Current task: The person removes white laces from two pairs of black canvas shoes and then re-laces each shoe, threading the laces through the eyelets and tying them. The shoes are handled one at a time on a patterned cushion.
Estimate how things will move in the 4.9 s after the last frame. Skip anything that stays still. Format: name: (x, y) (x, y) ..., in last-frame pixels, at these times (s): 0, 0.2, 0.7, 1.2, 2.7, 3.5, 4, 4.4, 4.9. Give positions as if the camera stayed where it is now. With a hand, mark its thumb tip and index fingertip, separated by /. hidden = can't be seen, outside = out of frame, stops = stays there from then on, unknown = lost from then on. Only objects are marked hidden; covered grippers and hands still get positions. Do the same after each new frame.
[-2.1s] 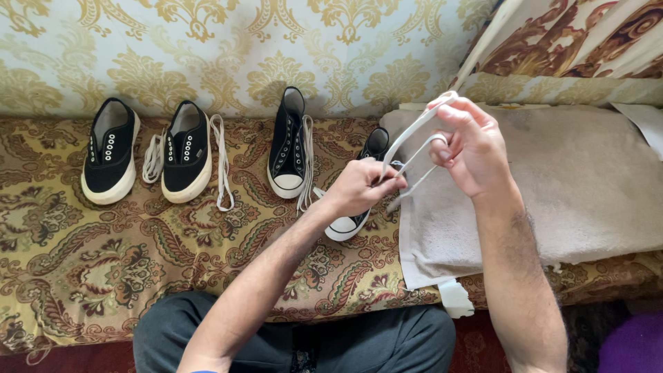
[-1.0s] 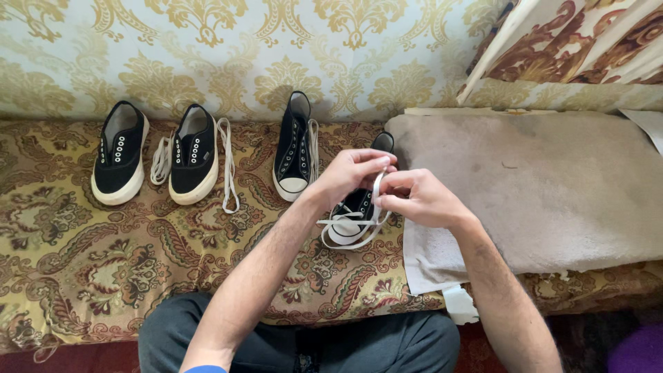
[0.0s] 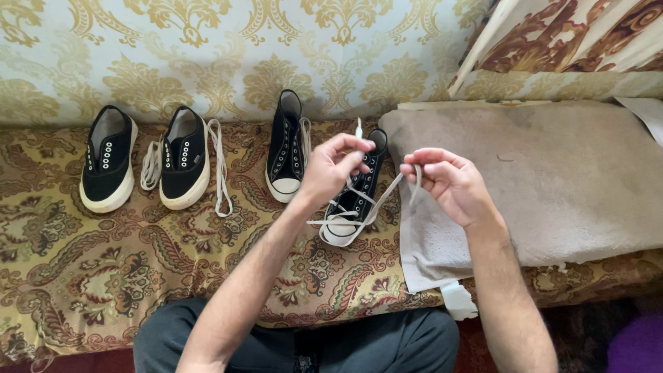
white shoelace: (379, 199) (381, 201) (371, 211) (366, 213) (373, 184) (397, 160) (399, 151) (365, 195) (364, 204)
left hand: (358, 154)/(366, 149) (366, 169)/(371, 154) (372, 171)/(378, 169) (373, 174)/(377, 167) (344, 177)/(334, 192) (375, 165)/(365, 181) (378, 163)/(371, 180) (381, 162)/(372, 180) (376, 166)/(367, 183)
right hand: (429, 166)/(416, 154) (412, 175)/(408, 159) (388, 175)/(384, 176) (375, 186)/(370, 184) (448, 148)/(436, 160) (430, 138)/(423, 153) (414, 152)/(407, 165) (367, 199)/(370, 199) (373, 192)/(370, 173)

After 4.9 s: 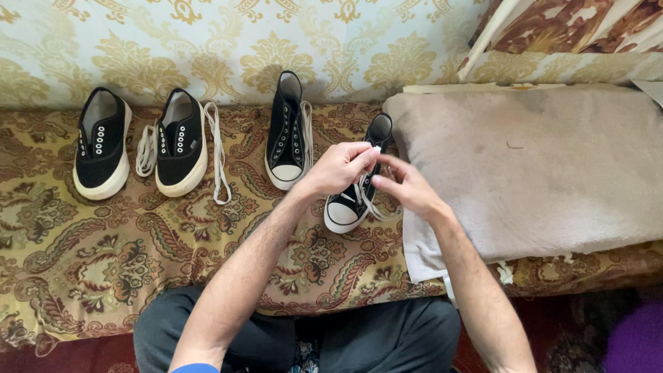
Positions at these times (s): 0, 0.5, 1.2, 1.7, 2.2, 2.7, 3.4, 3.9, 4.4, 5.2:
white shoelace: (364, 193) (364, 188) (363, 185) (361, 178) (361, 179) (360, 170) (353, 155) (365, 172) (360, 183) (358, 189)
left hand: (376, 152)/(367, 171) (385, 154)/(373, 173) (365, 129)/(368, 148) (363, 116)/(366, 137) (364, 120)/(367, 141) (362, 114)/(365, 137) (340, 134)/(339, 148) (339, 186)/(343, 174) (337, 202)/(337, 196) (338, 203)/(329, 198)
right hand: (373, 180)/(370, 160) (367, 195)/(369, 190) (356, 204)/(363, 203) (352, 208)/(347, 192) (353, 198)/(359, 199) (360, 193)/(362, 192) (395, 168)/(397, 153) (368, 214)/(354, 203) (364, 210)/(366, 207) (377, 212)/(385, 212)

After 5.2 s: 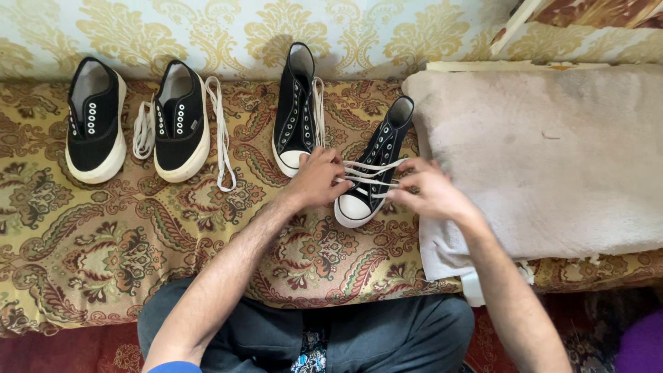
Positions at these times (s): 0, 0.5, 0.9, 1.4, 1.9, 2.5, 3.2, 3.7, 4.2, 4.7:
white shoelace: (371, 174) (402, 173) (433, 174) (480, 176) (498, 136) (480, 162) (402, 200) (384, 204) (369, 189) (325, 192)
black high-top sneaker: (375, 163) (371, 164) (374, 171) (440, 227) (440, 227) (440, 227) (407, 169) (381, 169) (375, 167) (375, 167)
left hand: (348, 188)/(339, 182) (360, 170)/(343, 168) (359, 199)/(337, 187) (519, 145)/(506, 134) (463, 135)/(441, 140) (426, 161)/(412, 162) (385, 176)/(380, 167) (365, 191)/(364, 177) (335, 142)/(342, 132) (253, 170)/(246, 179)
right hand: (392, 200)/(400, 200) (457, 152)/(455, 171) (516, 131)/(496, 138) (552, 103)/(524, 105) outside outside (455, 162)/(446, 165) (395, 190)/(389, 187) (395, 183)/(389, 179) (396, 174)/(387, 167)

